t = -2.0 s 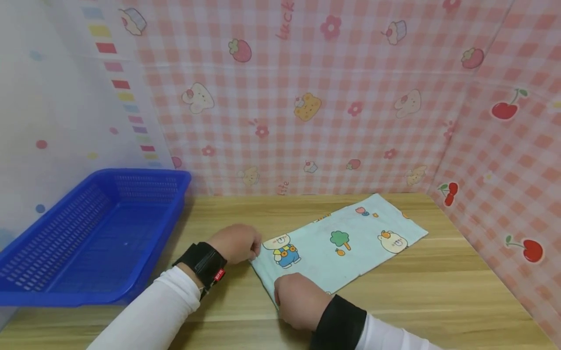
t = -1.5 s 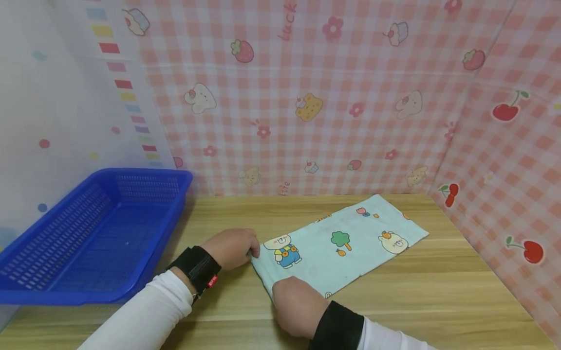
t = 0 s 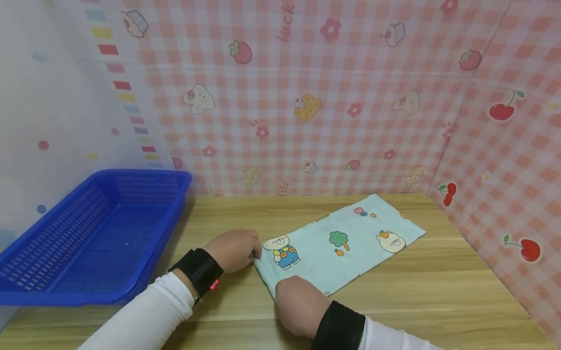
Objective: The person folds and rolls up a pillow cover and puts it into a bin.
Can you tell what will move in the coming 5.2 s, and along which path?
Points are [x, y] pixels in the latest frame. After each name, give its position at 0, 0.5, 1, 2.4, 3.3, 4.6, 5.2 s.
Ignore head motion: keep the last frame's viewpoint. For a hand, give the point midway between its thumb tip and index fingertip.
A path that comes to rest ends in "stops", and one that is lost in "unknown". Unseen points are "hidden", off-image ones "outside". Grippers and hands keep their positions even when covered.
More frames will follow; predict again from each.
right hand: [281, 300] [285, 301] [290, 299] [286, 298] [286, 301] [292, 298] [296, 298]

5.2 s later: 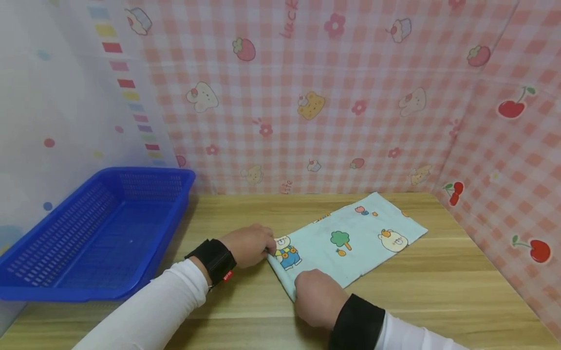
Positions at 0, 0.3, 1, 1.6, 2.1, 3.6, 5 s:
right hand: [299, 297] [299, 298] [300, 294] [299, 298] [303, 299] [310, 298] [311, 295]

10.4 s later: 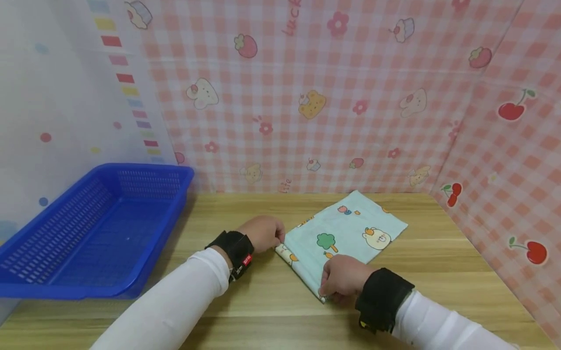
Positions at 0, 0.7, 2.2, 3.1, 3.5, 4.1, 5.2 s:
right hand: [320, 288] [316, 290] [321, 289] [325, 285] [325, 283] [322, 284] [328, 278]

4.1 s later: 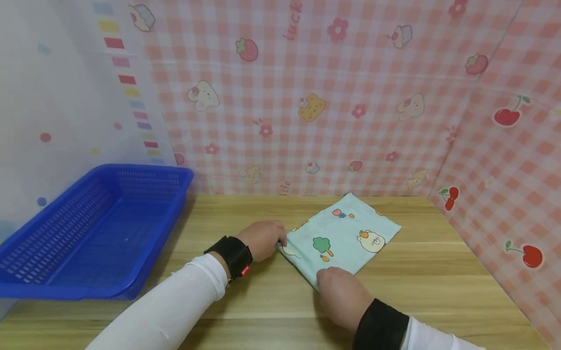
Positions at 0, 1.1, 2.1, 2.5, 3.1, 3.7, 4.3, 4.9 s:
right hand: [321, 286] [326, 280] [328, 278] [331, 277] [328, 278] [330, 276] [333, 274] [332, 272]

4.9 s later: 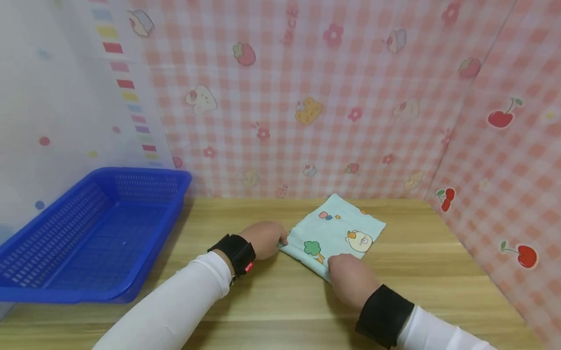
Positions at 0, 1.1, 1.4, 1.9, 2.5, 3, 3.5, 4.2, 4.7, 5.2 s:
light blue cartoon-print pillow cover: [330, 234] [330, 233] [330, 233] [327, 234] [324, 233] [324, 233] [322, 232] [290, 238] [284, 237] [284, 237]
left hand: [280, 243] [286, 239] [287, 238] [281, 247] [281, 247] [285, 242] [286, 243] [261, 270] [256, 268] [257, 262]
right hand: [330, 274] [333, 271] [336, 270] [333, 272] [334, 269] [335, 266] [336, 261] [317, 265] [311, 265] [310, 261]

